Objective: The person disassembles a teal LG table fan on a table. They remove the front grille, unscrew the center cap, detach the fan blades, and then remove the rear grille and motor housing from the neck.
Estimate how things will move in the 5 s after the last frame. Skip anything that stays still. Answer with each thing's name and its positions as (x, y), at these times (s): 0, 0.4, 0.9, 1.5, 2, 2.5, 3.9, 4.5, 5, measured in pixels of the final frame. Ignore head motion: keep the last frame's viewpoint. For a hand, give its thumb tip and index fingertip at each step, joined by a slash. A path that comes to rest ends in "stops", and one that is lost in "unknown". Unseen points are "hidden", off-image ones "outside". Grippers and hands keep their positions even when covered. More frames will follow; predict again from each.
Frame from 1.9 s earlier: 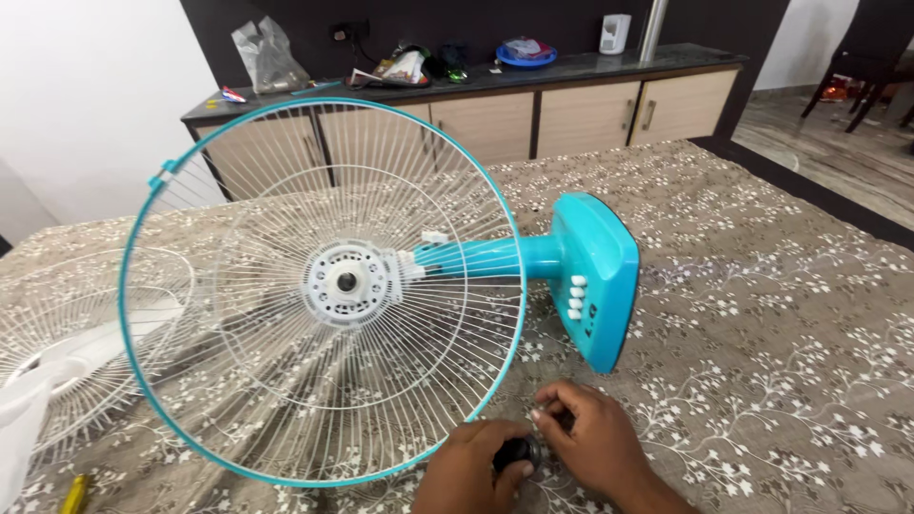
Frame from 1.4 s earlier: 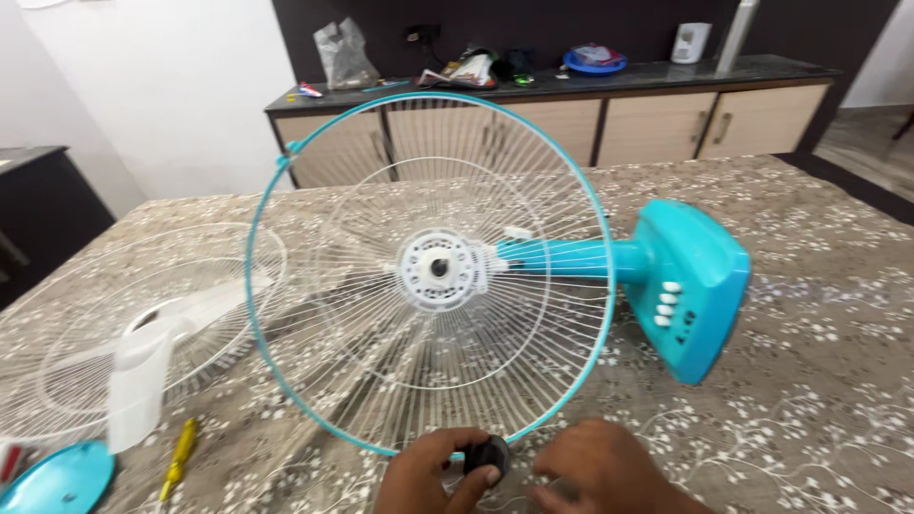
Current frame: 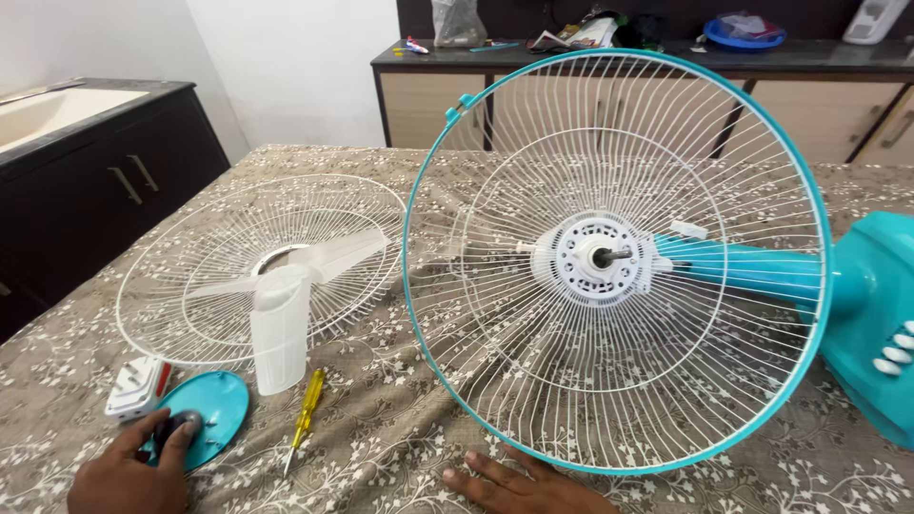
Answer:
black center cap: (174, 431) (225, 427) stops
teal-rimmed rear fan grille: (601, 258) (601, 258) (601, 258) (601, 258) (577, 267) (637, 262) (637, 262) (637, 262) (648, 266)
white plastic grille lock nut: (601, 257) (601, 257) (601, 257) (601, 257) (601, 257) (601, 257) (601, 257) (601, 257) (630, 264)
left hand: (194, 432)/(164, 426) (176, 414)/(131, 405) (373, 388)/(336, 365) (468, 387)/(457, 361) (459, 392)/(416, 372) (599, 328)/(576, 254) (635, 340)/(609, 253) (609, 346)/(607, 262) (516, 360)/(475, 308)
right hand: outside/(456, 500) outside/(457, 489) (672, 453)/(701, 456) (766, 418)/(791, 402) (796, 398)/(813, 379) (694, 369)/(731, 307) (643, 293)/(668, 232) (642, 284)/(653, 227) (609, 284)/(661, 250)

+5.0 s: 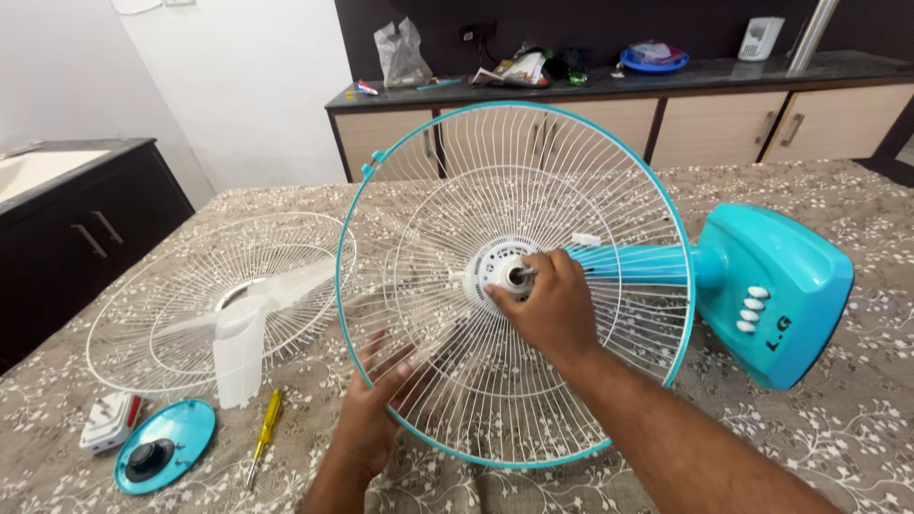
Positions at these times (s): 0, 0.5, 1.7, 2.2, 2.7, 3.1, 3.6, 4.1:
left hand: (407, 368)/(383, 327) (411, 409)/(405, 332) (411, 411)/(405, 331) (411, 410)/(406, 335) (413, 401)/(405, 330) (408, 401)/(400, 332) stops
right hand: (486, 295)/(527, 262) (485, 284)/(518, 264) (485, 285)/(526, 259) (509, 306)/(509, 261) (509, 288)/(520, 237) (489, 290)/(510, 256) (502, 291)/(513, 241) (490, 289)/(515, 259)

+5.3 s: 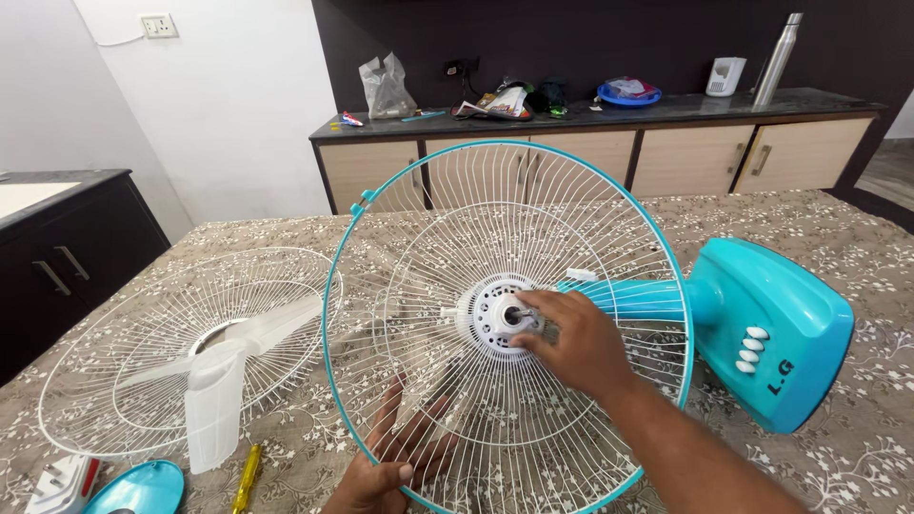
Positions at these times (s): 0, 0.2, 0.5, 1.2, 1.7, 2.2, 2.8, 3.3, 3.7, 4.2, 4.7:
right hand: (514, 339)/(522, 296) (488, 339)/(524, 305) (510, 339)/(510, 299) (483, 330)/(524, 310) (520, 331)/(509, 295) (491, 336)/(516, 301) (496, 341)/(507, 302) (509, 336)/(526, 295) (489, 334)/(520, 305) (511, 342)/(518, 295) (507, 344)/(509, 308)

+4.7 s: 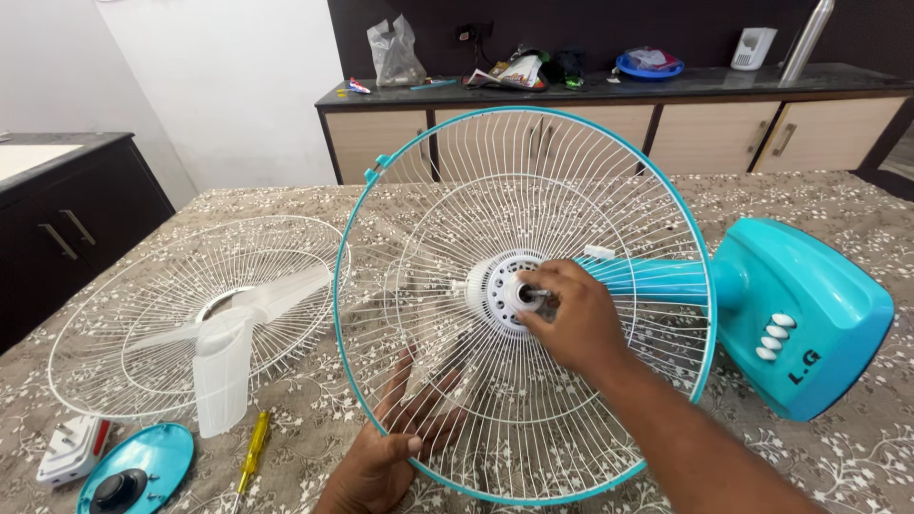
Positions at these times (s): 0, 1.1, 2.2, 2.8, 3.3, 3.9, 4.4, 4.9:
right hand: (519, 320)/(522, 284) (533, 322)/(508, 290) (503, 318)/(532, 280) (500, 316)/(542, 279) (515, 322)/(517, 282) (496, 324)/(532, 274) (556, 298)/(558, 264) (532, 320)/(547, 272)

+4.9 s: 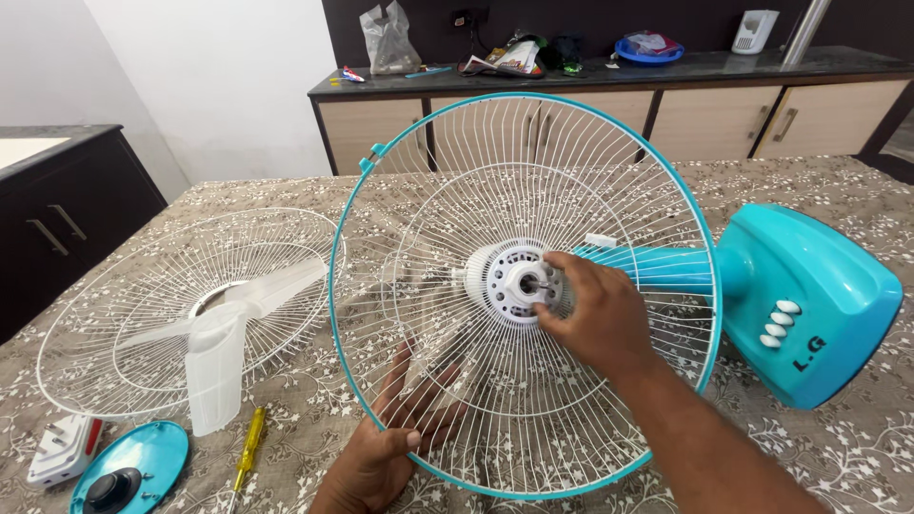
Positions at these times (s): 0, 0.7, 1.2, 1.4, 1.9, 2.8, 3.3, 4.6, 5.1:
teal-rimmed rear fan grille: (524, 284) (524, 285) (523, 288) (523, 287) (523, 287) (524, 289) (527, 298) (535, 306) (528, 286)
white plastic grille lock nut: (528, 284) (525, 285) (521, 286) (524, 285) (525, 287) (533, 309) (587, 321) hidden hidden
left hand: (416, 435)/(410, 347) (418, 424)/(409, 351) (417, 418)/(408, 352) (417, 421)/(408, 350) (418, 420)/(410, 347) (413, 419)/(411, 344) (406, 417)/(408, 346) (379, 407)/(398, 357) (368, 438)/(391, 377)
right hand: (534, 311)/(549, 262) (504, 310)/(542, 275) (541, 301)/(520, 286) (511, 315)/(539, 260) (507, 313)/(531, 276) (534, 333)/(519, 289) (575, 335)/(582, 309) (782, 302)/(828, 346) (766, 339)/(816, 377)

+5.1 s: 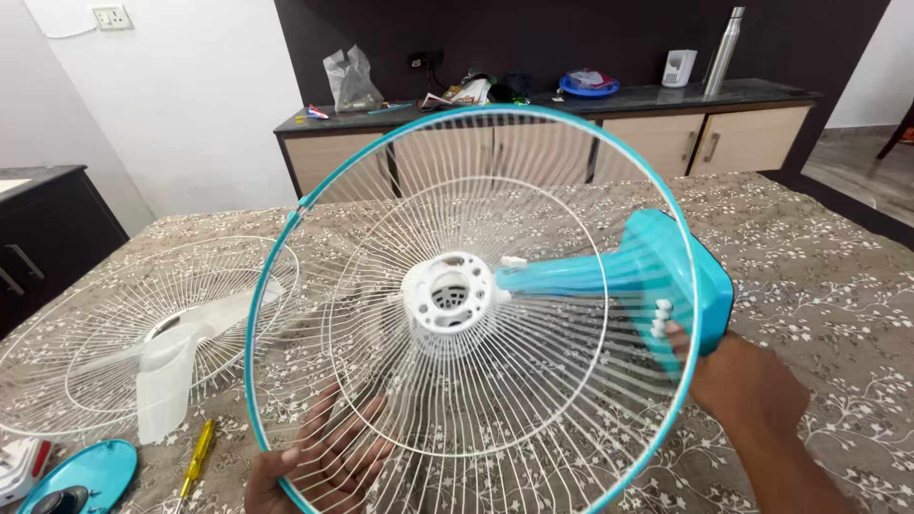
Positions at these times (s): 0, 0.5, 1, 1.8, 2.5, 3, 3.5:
teal-rimmed rear fan grille: (454, 293) (398, 284) (403, 302) (482, 288) outside (867, 356) hidden
white plastic grille lock nut: hidden (689, 421) (613, 375) (575, 455) (899, 363) (847, 440) hidden
teal fan body with white motor: (601, 274) (600, 274) (618, 280) (618, 280) (618, 280) (624, 283) (609, 292)
left hand: (298, 435)/(332, 386) (283, 449)/(295, 404) (287, 472)/(293, 405) (294, 446)/(352, 378) (450, 422)/(458, 406) (476, 378)/(487, 386) (445, 388)/(458, 387)
right hand: (665, 329)/(715, 362) (666, 374)/(711, 384) (615, 349)/(610, 331) (682, 368)/(634, 343) outside outside unknown

